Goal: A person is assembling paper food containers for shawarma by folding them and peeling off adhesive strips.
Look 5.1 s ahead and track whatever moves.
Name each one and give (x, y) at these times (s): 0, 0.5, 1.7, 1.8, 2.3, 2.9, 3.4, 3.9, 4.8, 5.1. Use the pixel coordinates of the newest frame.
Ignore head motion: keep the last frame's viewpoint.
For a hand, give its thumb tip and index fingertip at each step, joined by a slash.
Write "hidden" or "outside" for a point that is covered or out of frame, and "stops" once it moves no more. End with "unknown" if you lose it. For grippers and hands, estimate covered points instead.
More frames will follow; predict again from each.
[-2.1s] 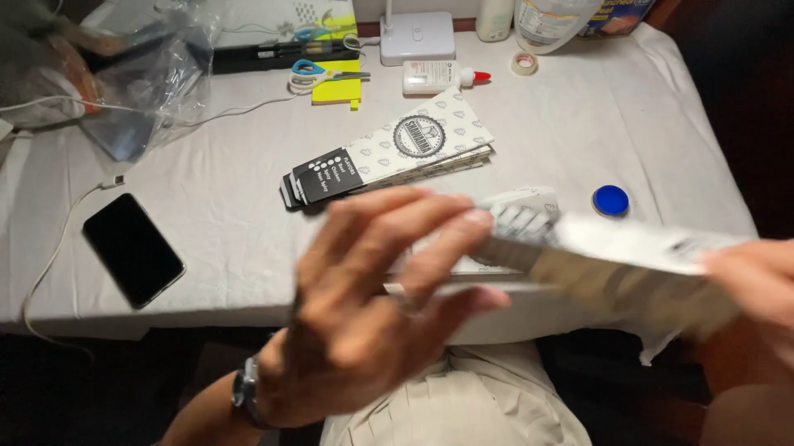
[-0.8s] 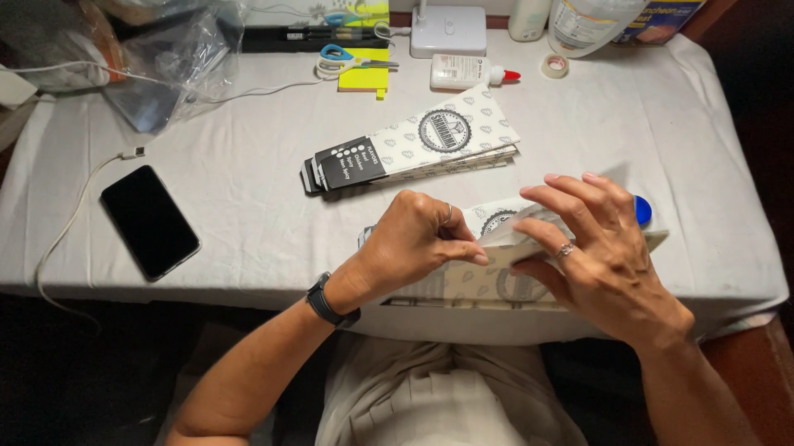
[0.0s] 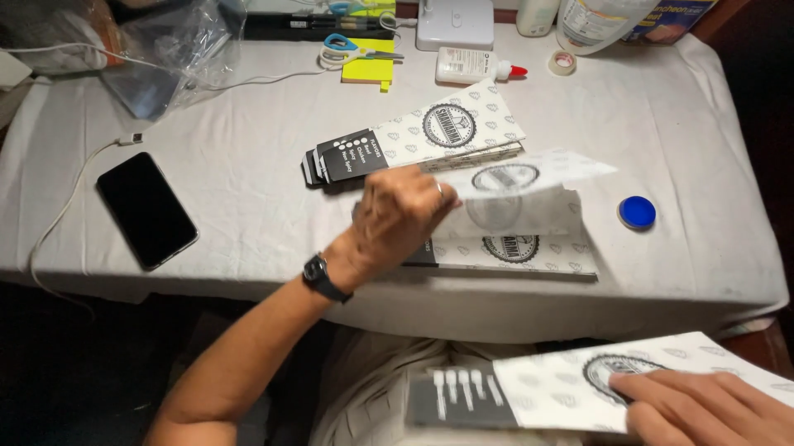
bunch of folded shawarma wrappers: (583, 387) (518, 317) (613, 407) (577, 381) (523, 313) (518, 308) (572, 379) (555, 357) (649, 279) (675, 257)
folded shawarma wrapper: (496, 192) (487, 222) hidden hidden hidden hidden hidden hidden hidden hidden
folded shawarma wrapper: hidden hidden (502, 222) (503, 218) (477, 227) (477, 227) hidden hidden hidden hidden
folded shawarma wrapper: hidden hidden hidden hidden hidden (514, 289) (499, 218) (495, 220) (496, 229) (496, 229)
left hand: (465, 197)/(431, 212) (481, 278)/(465, 262) (470, 178)/(448, 197) (476, 215)/(453, 231) (472, 286)/(467, 299) (508, 304)/(494, 292) (465, 183)/(456, 174) (479, 254)/(445, 248) (461, 257)/(461, 224) (472, 264)/(474, 216)
right hand: (647, 419)/(649, 438) (548, 308)/(555, 332) (649, 422)/(649, 439) (639, 411)/(628, 410) (538, 300)/(558, 294) (530, 305)/(545, 289) outside/(631, 440) (590, 364)/(590, 364) unknown

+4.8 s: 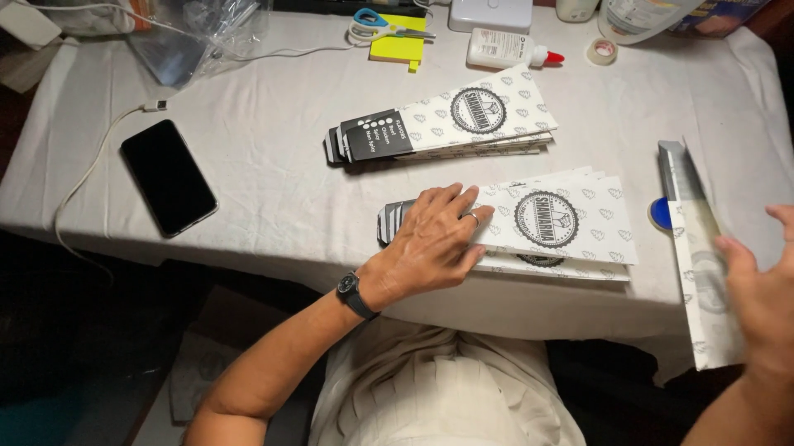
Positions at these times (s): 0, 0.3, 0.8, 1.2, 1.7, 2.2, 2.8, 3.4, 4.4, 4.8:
bunch of folded shawarma wrappers: (686, 282) (722, 258) stops
stack of folded shawarma wrappers: (511, 233) (511, 233) (521, 219) (516, 224) (515, 225) (516, 225) (515, 228) (507, 226) (513, 231) (508, 232)
folded shawarma wrapper: (515, 221) (515, 221) (522, 198) (524, 210) (524, 214) (525, 214) (524, 222) hidden hidden hidden
left hand: (481, 247)/(483, 213) (492, 255)/(499, 206) (468, 248)/(474, 199) (458, 246)/(473, 203) (470, 251)/(476, 210) (467, 244)/(477, 219) (473, 256)/(479, 227) (493, 246)/(487, 199) (460, 272)/(488, 177) (455, 258)/(492, 178)

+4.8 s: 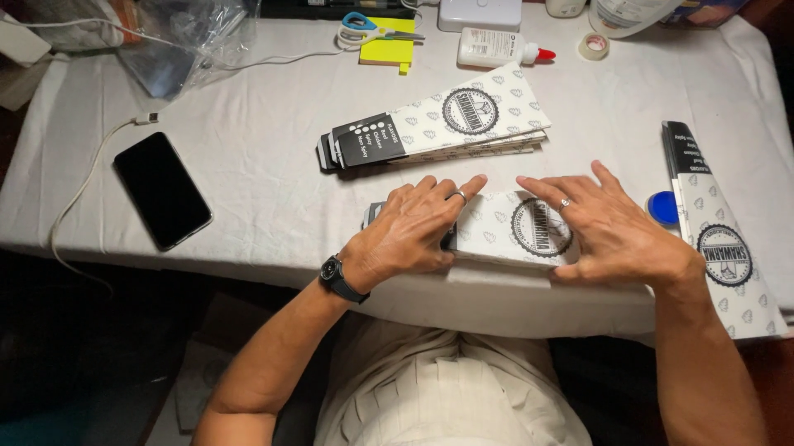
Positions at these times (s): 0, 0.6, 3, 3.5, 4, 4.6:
bunch of folded shawarma wrappers: (720, 242) (720, 242) hidden hidden (569, 337) (578, 298)
stack of folded shawarma wrappers: (499, 228) (484, 216) stops
left hand: (448, 255)/(482, 174) (480, 234)/(481, 186) (479, 234)/(481, 187) (479, 229)/(489, 185) (574, 276)/(558, 241) (573, 274)/(570, 283)
right hand: (548, 284)/(518, 181) (493, 245)/(489, 189) unknown

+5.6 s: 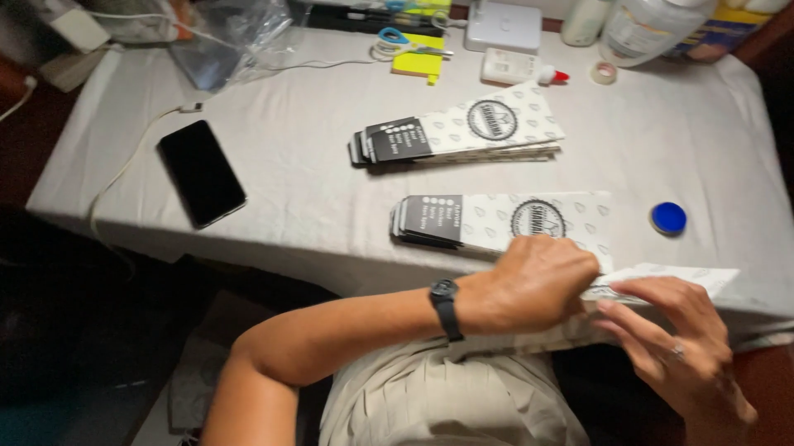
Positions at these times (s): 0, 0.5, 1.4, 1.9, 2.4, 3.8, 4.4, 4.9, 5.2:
bunch of folded shawarma wrappers: (595, 310) (603, 327) (553, 310) (541, 297) (569, 369) (547, 292) (590, 389) (533, 288) (531, 304)
folded shawarma wrapper: (602, 287) (571, 228) (517, 215) (517, 215) hidden hidden hidden hidden hidden
folded shawarma wrapper: hidden hidden hidden (543, 273) (536, 200) (519, 213) hidden hidden hidden
folded shawarma wrapper: hidden hidden hidden hidden hidden (549, 250) (527, 213) stops
left hand: (581, 310)/(570, 289) (553, 205)/(527, 202) (537, 326)/(521, 283) (524, 293)/(518, 282) (513, 148)/(492, 145) (521, 257)/(506, 253) (512, 251)/(470, 229) (512, 283)/(503, 276) (524, 293)/(511, 282)
right hand: (601, 319)/(602, 305) (626, 352)/(636, 340) (573, 296)/(578, 305) (549, 290)/(560, 269) (614, 419)/(617, 428) (556, 306)/(580, 300) (642, 392)/(621, 375) (546, 288)/(550, 262) (550, 296)/(561, 269)

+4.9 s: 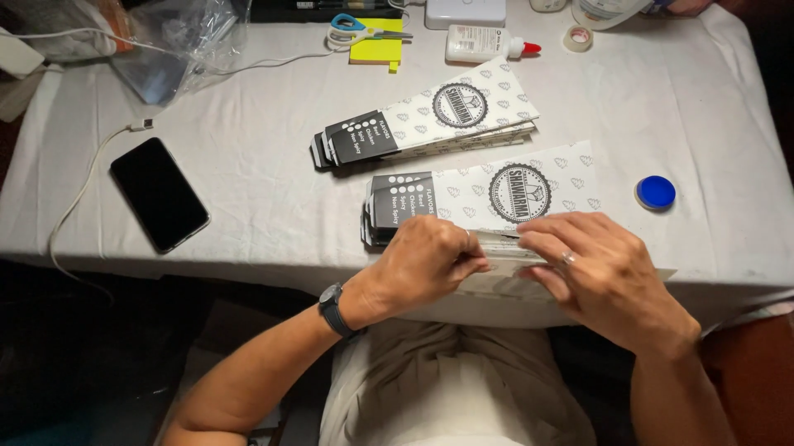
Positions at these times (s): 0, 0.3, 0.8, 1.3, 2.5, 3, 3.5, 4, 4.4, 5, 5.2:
bunch of folded shawarma wrappers: (509, 270) (505, 288) (544, 358) (525, 311) (619, 347) (485, 210) hidden hidden hidden hidden hidden
stack of folded shawarma wrappers: (486, 204) (486, 204) (486, 204) (486, 204) (486, 204) (486, 204) (479, 216) (483, 209) (479, 220) stops
folded shawarma wrapper: hidden (511, 255) (501, 161) (494, 187) hidden hidden hidden hidden hidden hidden hidden
left hand: (489, 266)/(479, 260) (499, 277)/(485, 266) (475, 132)/(454, 123) (506, 245)/(467, 249) (478, 178)/(452, 182) (373, 116)/(353, 158) (428, 239)/(465, 159) (485, 276)/(471, 167) (476, 248)/(464, 192) (414, 163)/(409, 148) (403, 126)/(403, 127)
right hand: (520, 270)/(521, 242) (522, 278)/(531, 249) (608, 414)/(618, 442) (562, 278)/(580, 291) (663, 392)/(723, 331) (498, 259)/(497, 237) (531, 272)/(495, 168) (520, 271)/(502, 173) (491, 255)/(493, 196) (544, 253)/(568, 184) (566, 246)/(576, 179)

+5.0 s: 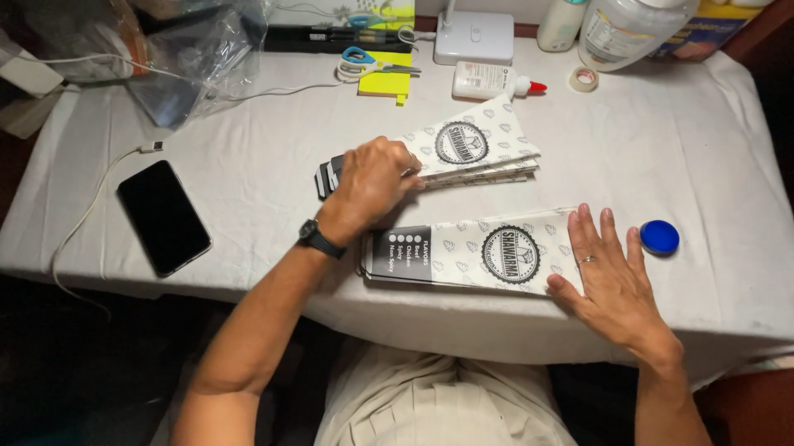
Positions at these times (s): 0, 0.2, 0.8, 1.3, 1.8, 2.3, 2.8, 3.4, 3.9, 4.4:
bunch of folded shawarma wrappers: (440, 149) (445, 150) (541, 261) (538, 308) (543, 382) (511, 313) (512, 319) (515, 318) (590, 436) (533, 332)
folded shawarma wrapper: hidden hidden (547, 221) (527, 204) (499, 230) (487, 233) (487, 233) (487, 233) hidden hidden
folded shawarma wrapper: hidden hidden hidden hidden hidden hidden (515, 294) (518, 297) (505, 203) (501, 226)
left hand: (421, 185)/(417, 171) (413, 150)/(412, 150) (528, 234)/(518, 222) (487, 185)/(478, 186) (478, 241)/(446, 252) (495, 299)/(480, 305) (501, 311)/(489, 299) (506, 319)/(492, 305) (481, 179)/(462, 175) (493, 266)/(481, 257)
right hand: (547, 280)/(573, 213) (569, 275)/(581, 208) (555, 248)/(567, 214) (581, 348)/(570, 338) (613, 399)/(588, 393) (530, 298)/(544, 309) (527, 309)/(540, 279) (534, 313)/(559, 300) outside/(587, 440) (570, 324)/(578, 343)

